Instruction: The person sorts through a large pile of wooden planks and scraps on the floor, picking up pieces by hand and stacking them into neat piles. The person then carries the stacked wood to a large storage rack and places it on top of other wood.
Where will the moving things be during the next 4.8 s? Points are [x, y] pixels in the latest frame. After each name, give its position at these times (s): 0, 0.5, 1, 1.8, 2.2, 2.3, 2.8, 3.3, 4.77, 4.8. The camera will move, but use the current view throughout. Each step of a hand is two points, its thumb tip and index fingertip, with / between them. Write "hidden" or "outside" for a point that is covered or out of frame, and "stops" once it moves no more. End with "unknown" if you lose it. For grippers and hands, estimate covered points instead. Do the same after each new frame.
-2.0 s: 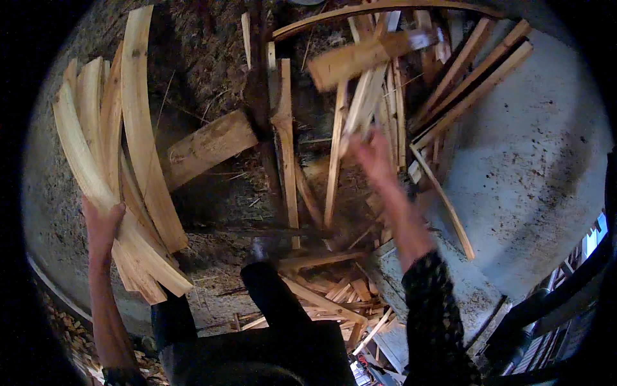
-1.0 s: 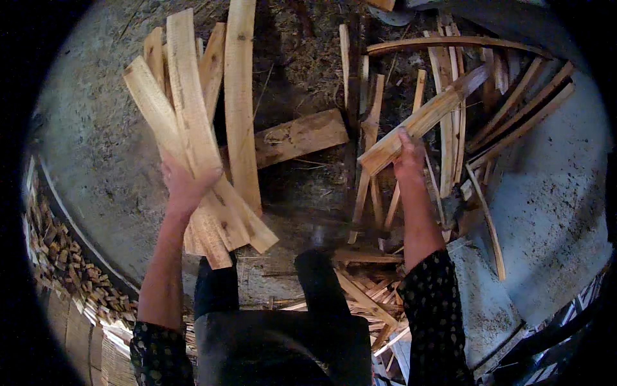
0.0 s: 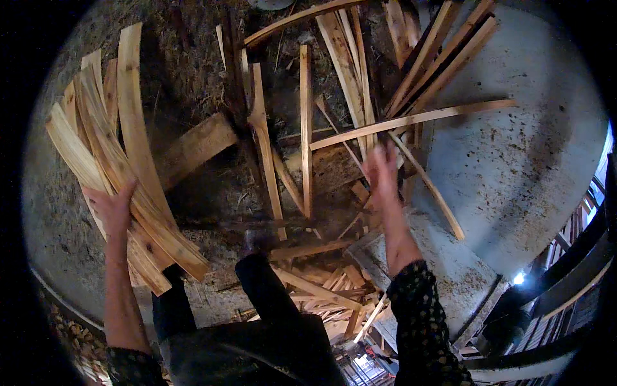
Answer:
stack of wide pale planks: [116, 174] [111, 180] [133, 162] stops
orange-tan plank: [410, 120] [222, 131] [162, 126] stops
long pale plank: [345, 77] [345, 77] [345, 77] [288, 185] [166, 156] [163, 157] [151, 154] stops
broad pale plank: hidden hidden hidden hidden [360, 74] [360, 74] [360, 74] [360, 74] [300, 177] [273, 167]
bundle of thin wood strips: hidden hidden hidden hidden hidden hidden [308, 129] [269, 130] [287, 147] [287, 147]
left hand: [131, 178]/[84, 179] [127, 181]/[85, 183] [128, 173]/[88, 173] [133, 167]/[89, 165] [133, 174]/[95, 167] [137, 181]/[92, 172] [132, 186]/[88, 173] [132, 188]/[89, 174] [130, 188]/[90, 173] [133, 187]/[93, 171]
right hand: [374, 149]/[384, 142] [225, 209]/[242, 173] [332, 161]/[344, 149] [262, 298]/[265, 274] [183, 289]/[183, 266] [210, 264]/[212, 246] [359, 96]/[387, 86] [294, 163]/[300, 139] [275, 296]/[286, 264] [261, 299]/[270, 265]

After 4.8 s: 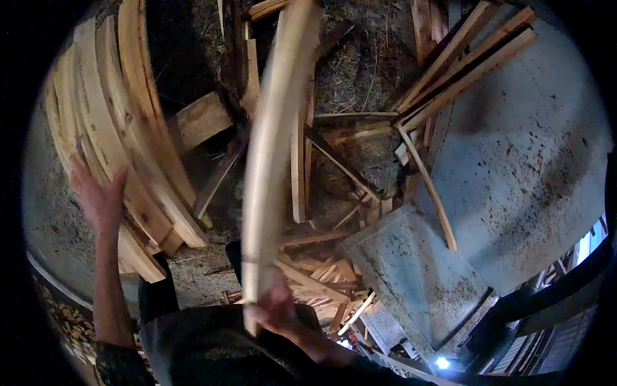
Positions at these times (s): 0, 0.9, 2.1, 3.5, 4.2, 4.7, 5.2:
broad pale plank: [272, 154] [122, 155] [125, 165] stops
bundle of thin wood strips: [299, 145] [299, 145] [299, 145] [304, 232] [248, 383] [211, 348] outside
dark bark stick: [236, 150] [284, 116] hidden hidden hidden hidden hidden
thin dark-edged stick: [342, 164] [342, 164] [327, 164] hidden hidden hidden hidden
left hand: [121, 168]/[79, 152] [133, 163]/[82, 146] [239, 195]/[246, 198] [311, 260]/[300, 237] [241, 369]/[223, 346] [205, 359]/[197, 339] outside
right hand: [248, 296]/[260, 260] [246, 176]/[249, 171] [335, 186]/[337, 182] [313, 252]/[317, 220] [248, 365]/[238, 351] [195, 332]/[188, 310] outside/[238, 385]

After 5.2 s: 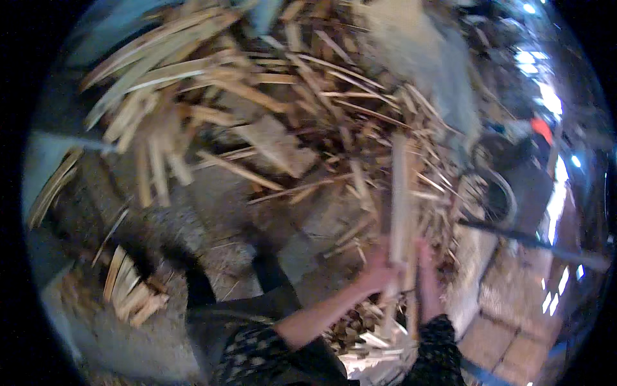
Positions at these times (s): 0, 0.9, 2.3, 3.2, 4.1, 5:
thin bark-edged strip: hidden hidden [113, 239] [94, 253] [136, 284] [141, 286]
wide tan plank: hidden [57, 171] [57, 171] [61, 199] [113, 274] [111, 276]
long grained plank: hidden hidden hidden hidden [78, 247] [96, 236]
left hand: [397, 267]/[392, 250] [153, 282]/[153, 276] [95, 237]/[101, 219] [85, 225]/[86, 224] [125, 264]/[127, 262] [123, 264]/[126, 260]
right hand: [421, 238]/[410, 237] [146, 243]/[148, 234] [106, 210]/[110, 208] [60, 195]/[57, 192] [112, 269]/[110, 265] [96, 193]/[88, 197]

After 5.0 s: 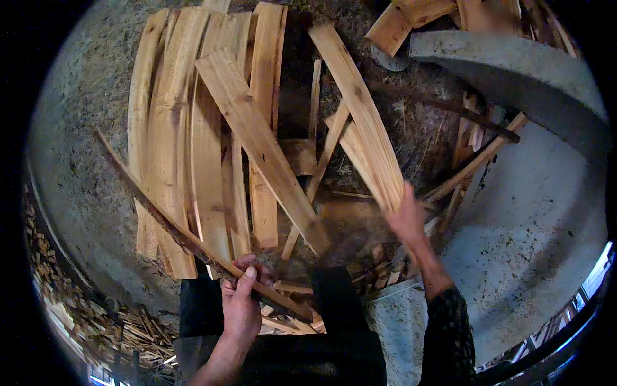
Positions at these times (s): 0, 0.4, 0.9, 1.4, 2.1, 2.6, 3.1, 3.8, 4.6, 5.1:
thin bark-edged strip: [183, 236] [163, 241] [167, 241] [165, 240] [206, 193] [242, 183] [177, 174] [192, 165] [273, 157] hidden
long grained plank: [364, 116] [370, 166] [243, 115] stops
thick pale plank: [357, 159] [357, 159] [384, 221] [296, 157] [281, 147] stops
bark-edged slat: [382, 200] [382, 200] [382, 200] [382, 200] [383, 201] [373, 173] [155, 254] [186, 220] [211, 236] [217, 248]
narrow pale stick: [320, 169] [320, 169] [320, 169] [320, 169] [320, 169] [320, 169] [323, 187] [320, 180] [291, 310] [249, 243]
long curved bark strip: [443, 104] [443, 104] [443, 104] [443, 104] [443, 104] [443, 104] [443, 104] [443, 104] [438, 114] [373, 220]
left hand: [253, 271]/[253, 259] [233, 276]/[236, 265] [247, 292]/[248, 284] [245, 282]/[243, 273] [284, 300]/[286, 292] [303, 297]/[284, 265] [286, 303]/[270, 277] [281, 297]/[269, 274] [294, 299]/[282, 270] [279, 274]/[256, 249]
right hand: [386, 213]/[405, 185] [368, 305]/[392, 264] [374, 227]/[387, 221] [312, 215]/[338, 172] [363, 207]/[371, 196] [358, 191]/[343, 183] [301, 196]/[317, 193] [312, 187]/[320, 185] [412, 134]/[421, 111] [326, 241]/[328, 218]

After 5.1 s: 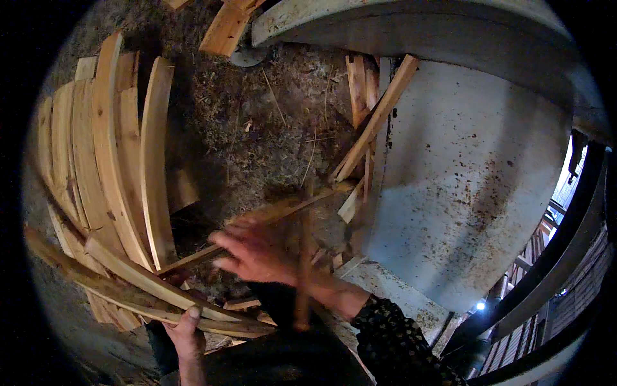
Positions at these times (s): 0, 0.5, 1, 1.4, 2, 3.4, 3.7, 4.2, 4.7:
thin bark-edged strip: hidden hidden hidden hidden [136, 257] outside [313, 372] outside hidden
bark-edged slat: [130, 299] [136, 303] [170, 298] [163, 319] [127, 295] outside outside outside hidden
narrow pale stick: [159, 285] [154, 289] [167, 289] [157, 308] hidden hidden hidden hidden hidden
long curved bark strip: [255, 227] [241, 279] [229, 268] [218, 279] [213, 299] hidden hidden hidden hidden
straight light wood plank: [378, 118] [378, 118] [377, 120] [378, 156] [239, 283] outside outside outside outside
left hand: [193, 306]/[171, 287] [159, 297]/[147, 272] [187, 296]/[156, 271] [187, 308]/[162, 286] [188, 305]/[169, 290] outside outside/[282, 384] outside outside
right hand: [221, 262]/[215, 239] [259, 360]/[243, 349] [362, 117]/[360, 111] [389, 164]/[384, 154] [275, 264]/[269, 262] outside/[307, 378] outside/[292, 380] outside outside

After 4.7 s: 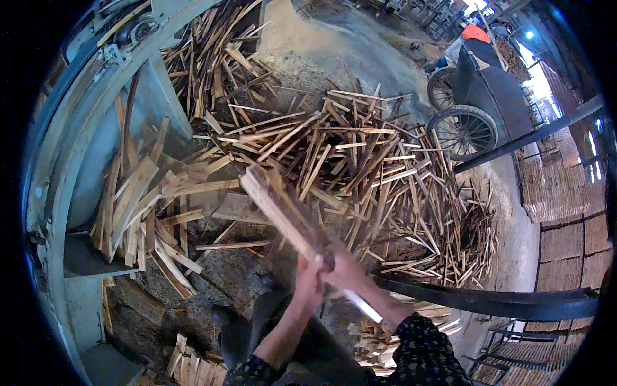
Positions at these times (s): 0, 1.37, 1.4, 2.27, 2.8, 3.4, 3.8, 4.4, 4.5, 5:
stack of wide pale planks: [198, 367] [198, 367] [198, 367] [198, 369] [198, 369] [205, 369] [203, 370] outside outside hidden
thick pale plank: [203, 376] [203, 376] [203, 376] [173, 351] [186, 355] [197, 356] [193, 356] [181, 384] outside hidden
straight light wood plank: [304, 236] outside outside [220, 371] [215, 378] [223, 383] [221, 382] outside outside hidden
left hand: [321, 258]/[316, 246] outside/[209, 380] outside/[208, 382] [220, 376]/[227, 379] [218, 383]/[223, 376] [230, 382]/[233, 371] [225, 383]/[229, 371] outside unknown
right hand: [321, 271]/[323, 246] [223, 383]/[216, 378] [219, 385]/[213, 381] [183, 351]/[170, 344] [184, 350]/[180, 342] [196, 362]/[189, 351] [198, 361]/[190, 348] outside outside unknown

